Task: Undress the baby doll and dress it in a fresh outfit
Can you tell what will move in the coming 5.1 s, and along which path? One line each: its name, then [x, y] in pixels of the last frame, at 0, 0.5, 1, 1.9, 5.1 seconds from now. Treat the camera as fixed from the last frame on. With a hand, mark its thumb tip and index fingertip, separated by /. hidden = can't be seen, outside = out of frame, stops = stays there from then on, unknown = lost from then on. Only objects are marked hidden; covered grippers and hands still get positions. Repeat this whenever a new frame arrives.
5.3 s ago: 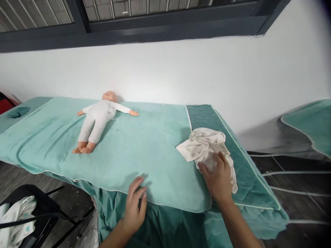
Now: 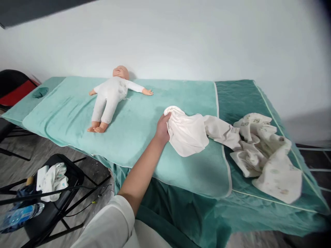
white printed baby shirt: [190, 132] [188, 132] [171, 117] [171, 131] [168, 119]
left hand: [171, 112]/[171, 113] [178, 111]/[176, 109] [147, 92]/[151, 88] [131, 108]/[126, 109] [140, 99]/[138, 91]

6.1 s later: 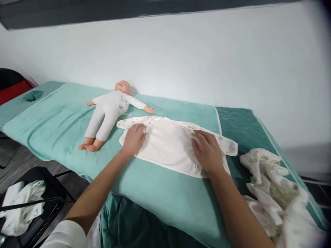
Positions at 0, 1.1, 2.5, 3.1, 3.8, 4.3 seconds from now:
baby doll: [111, 107] [111, 107] [135, 110] [171, 136] [173, 138] [179, 142]
white printed baby shirt: [171, 145] [171, 145] [171, 145] [171, 145] [145, 142] [144, 143]
left hand: [141, 129]/[143, 124] [50, 193]/[48, 194] [121, 109]/[127, 111] unknown
right hand: [195, 138]/[193, 132] [155, 162]/[152, 155] [141, 81]/[148, 84] [180, 109]/[188, 102] [144, 119]/[148, 115] [145, 124]/[150, 122]

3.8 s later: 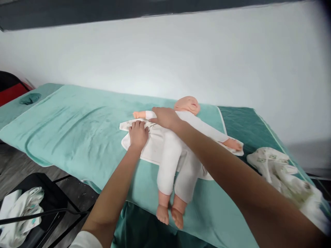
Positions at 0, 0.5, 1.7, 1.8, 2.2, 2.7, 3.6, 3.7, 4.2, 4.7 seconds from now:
baby doll: [181, 140] [188, 143] [184, 142] [184, 142] [177, 136] [172, 143] [171, 141] stops
white printed baby shirt: [151, 143] [151, 145] [155, 137] [156, 137] [152, 137] [161, 138] [158, 138] [159, 138] [157, 137] [161, 136]
left hand: [146, 127]/[145, 124] [137, 119]/[137, 123] [160, 117]/[158, 124] [163, 114]/[161, 121] [168, 110]/[165, 116] [183, 126]/[185, 128] [126, 131]/[128, 121] [125, 127]/[127, 118] [118, 130]/[118, 120] [154, 134]/[153, 131]
right hand: [150, 120]/[154, 116] [152, 126]/[156, 123] [207, 127]/[208, 124] [206, 127]/[206, 125] [196, 129]/[198, 120] [188, 133]/[190, 122] [191, 131]/[191, 123] [191, 131]/[191, 123] [191, 130]/[191, 123] [190, 128]/[194, 120]

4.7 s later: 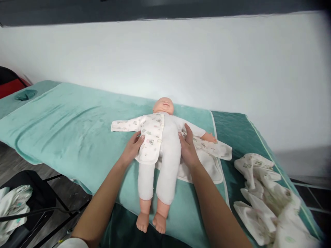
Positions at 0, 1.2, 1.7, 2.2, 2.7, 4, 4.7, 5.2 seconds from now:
white printed baby shirt: [151, 138] [190, 158] [197, 152] [189, 149] [179, 146] [163, 137] stops
left hand: [144, 135]/[145, 132] [191, 130]/[193, 127] [190, 126]/[197, 126] [187, 129]/[189, 126] [191, 130]/[189, 123] [138, 159]/[139, 152] [145, 159]/[149, 152] [139, 153]/[143, 153]
right hand: [179, 132]/[185, 123] [196, 140]/[204, 145] [225, 129]/[205, 134] unknown

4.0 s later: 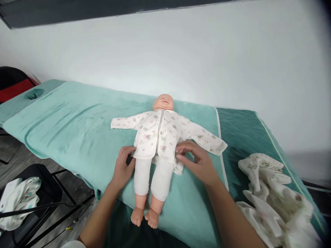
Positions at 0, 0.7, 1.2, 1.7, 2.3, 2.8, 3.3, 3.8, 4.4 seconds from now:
baby doll: [158, 139] [158, 139] [158, 139] [159, 140] [165, 136] stops
white printed baby shirt: [160, 134] [161, 135] [160, 135] [161, 136] [166, 132] [166, 131] [166, 131] [164, 130] [165, 128]
left hand: [135, 156]/[137, 149] [142, 156]/[146, 149] [135, 151]/[140, 151] [141, 129]/[147, 133] [144, 122]/[149, 122] [121, 114]/[125, 113] [117, 115]/[114, 113] [140, 124]/[141, 119] [149, 151]/[153, 143]
right hand: [177, 155]/[176, 151] [170, 162]/[171, 164] [180, 142]/[183, 154] [181, 137]/[182, 137] [191, 132]/[190, 128] [222, 138]/[223, 132] [225, 139]/[242, 134] [166, 154]/[170, 135] [178, 151]/[174, 141]

